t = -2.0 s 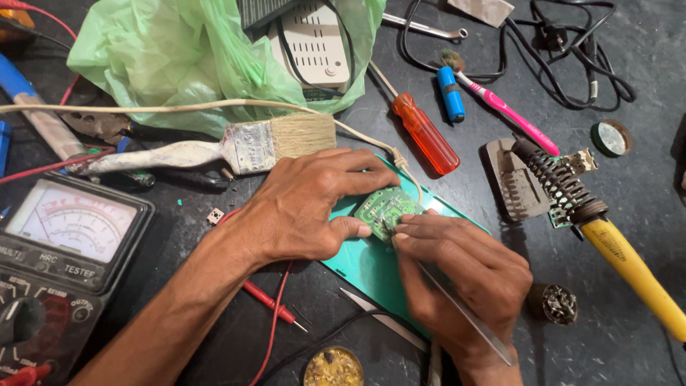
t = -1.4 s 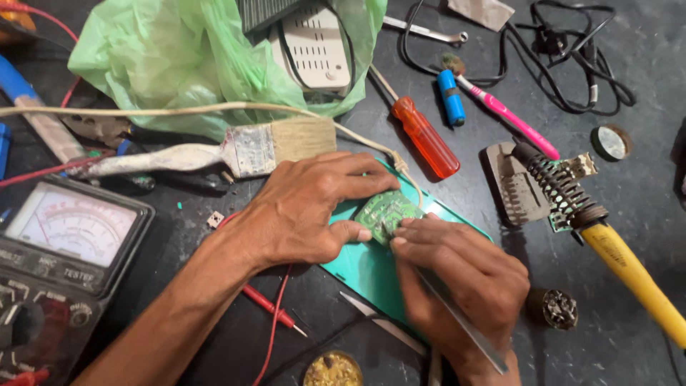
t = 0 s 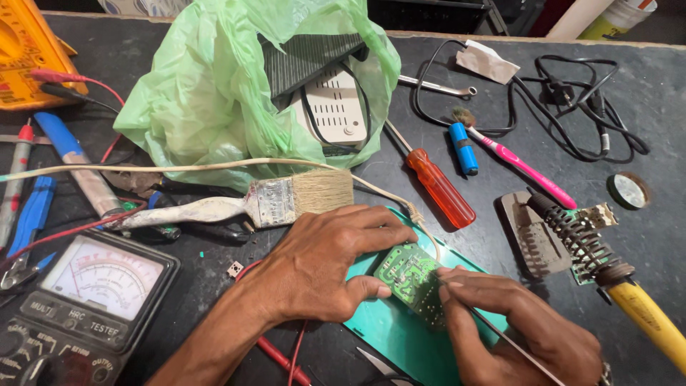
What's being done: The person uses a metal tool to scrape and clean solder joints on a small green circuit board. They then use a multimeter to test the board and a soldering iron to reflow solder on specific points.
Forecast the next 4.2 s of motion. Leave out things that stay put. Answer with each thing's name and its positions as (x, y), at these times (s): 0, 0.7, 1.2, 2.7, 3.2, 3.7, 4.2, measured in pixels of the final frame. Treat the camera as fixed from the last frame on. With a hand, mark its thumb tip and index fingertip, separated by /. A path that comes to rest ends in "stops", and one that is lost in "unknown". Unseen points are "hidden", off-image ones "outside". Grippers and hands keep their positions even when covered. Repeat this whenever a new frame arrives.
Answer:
metal tweezers: (506, 339) (496, 350) (496, 350) (501, 346) (504, 344) (503, 343) (497, 353)
right hand: (449, 297)/(454, 290) (429, 301)/(434, 302) (423, 297)/(429, 295) (426, 297)/(426, 292) (427, 298)/(427, 291) (427, 295)/(429, 292) (423, 300)/(426, 294)

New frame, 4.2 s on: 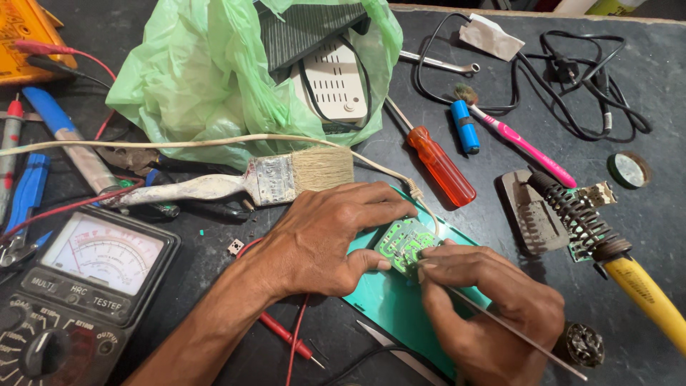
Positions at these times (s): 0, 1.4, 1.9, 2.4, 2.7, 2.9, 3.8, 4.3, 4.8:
metal tweezers: (502, 324) (474, 336) (477, 335) (479, 332) (479, 332) (479, 335) (482, 334) (490, 329) (503, 323)
right hand: (427, 273)/(430, 267) (413, 275)/(424, 273) (417, 276)/(427, 274) (420, 273)/(424, 269) (416, 272)/(423, 270) (416, 280)/(426, 277) (417, 272)/(423, 268) (422, 268)/(426, 267) (428, 275)/(434, 271)

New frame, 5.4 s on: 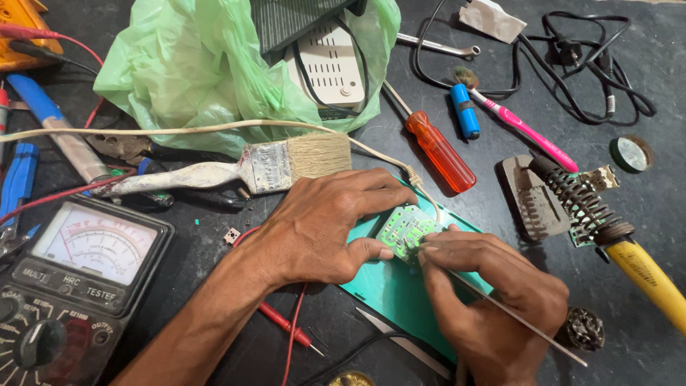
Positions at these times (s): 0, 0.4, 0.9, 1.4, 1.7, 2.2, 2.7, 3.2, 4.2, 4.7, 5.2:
metal tweezers: (502, 308) (503, 313) (568, 288) (569, 295) (542, 315) (524, 326) (501, 325) (500, 324) (469, 333) (481, 328) (474, 338)
small green circuit board: (408, 233) (411, 232) (423, 247) (424, 247) (425, 243) (420, 240) (417, 239) stops
right hand: (428, 254)/(434, 249) (433, 259)/(439, 249) (486, 234)/(499, 232) (481, 238)/(497, 236) (460, 264)/(464, 263) (442, 270)/(450, 271) (432, 270)/(439, 269) (431, 269)/(437, 265) (416, 270)/(428, 276) (421, 271)/(430, 266) (417, 270)/(428, 273)

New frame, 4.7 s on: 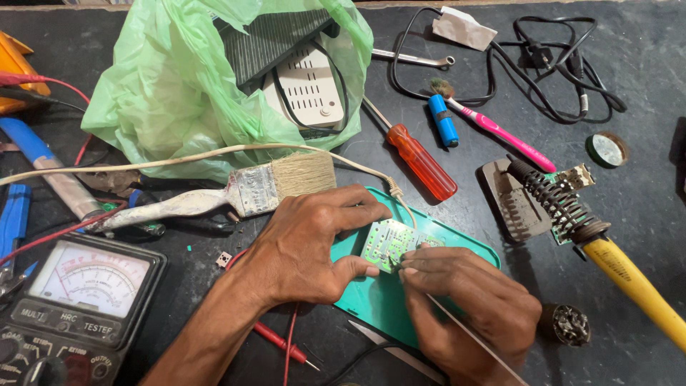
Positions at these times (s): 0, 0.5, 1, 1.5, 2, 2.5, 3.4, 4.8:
metal tweezers: (463, 327) (457, 337) (471, 335) (458, 346) (465, 333) (464, 337) (470, 333) (472, 333)

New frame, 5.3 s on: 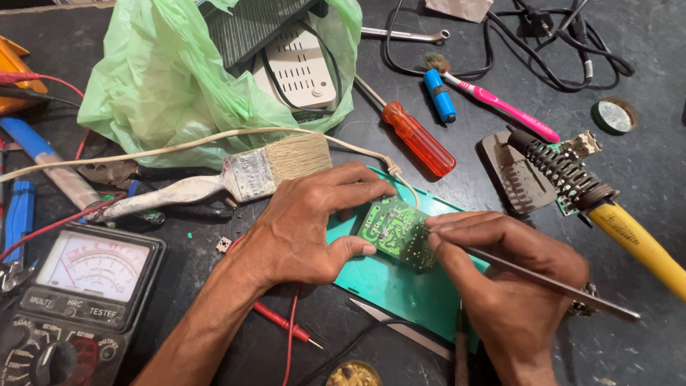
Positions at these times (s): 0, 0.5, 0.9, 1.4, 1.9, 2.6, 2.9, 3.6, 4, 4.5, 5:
metal tweezers: (536, 279) (506, 294) (472, 308) (462, 296) (464, 296) (539, 323) (591, 356) hidden hidden hidden hidden
small green circuit board: (401, 233) (395, 229) (386, 227) (385, 225) (388, 225) (398, 236) (669, 202) stops
left hand: (368, 256)/(391, 194) (366, 258)/(391, 195) (365, 257)/(390, 197) (367, 259)/(390, 198) (370, 259)/(391, 195) (367, 268)/(393, 145) (361, 271)/(395, 144) (358, 264)/(393, 130) (352, 259)/(384, 130) (358, 177)/(400, 46) (139, 223)/outside
right hand: (437, 238)/(444, 237) (428, 247)/(433, 250) (409, 254)/(415, 254) (408, 255)/(407, 248) (410, 247)/(410, 242) (461, 227)/(474, 230) (463, 223)/(474, 221) outside outside outside outside

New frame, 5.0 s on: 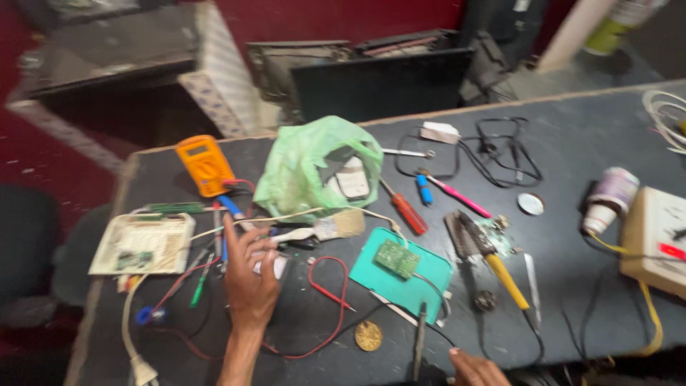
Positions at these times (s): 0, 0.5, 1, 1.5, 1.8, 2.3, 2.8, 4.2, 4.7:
cream power cord with plug: (214, 231) (214, 231) (193, 212) (196, 263) outside (301, 383) outside (470, 316) (472, 314)
left hand: (269, 252)/(226, 217) (221, 282)/(186, 261) (110, 342)/(95, 338) unknown
right hand: (461, 355)/(458, 348) (480, 323)/(479, 313) (410, 330)/(402, 321) (482, 323)/(487, 313) outside/(449, 364) outside/(481, 375) (589, 379)/(597, 383) (661, 273)/(670, 272) (650, 275)/(644, 266)

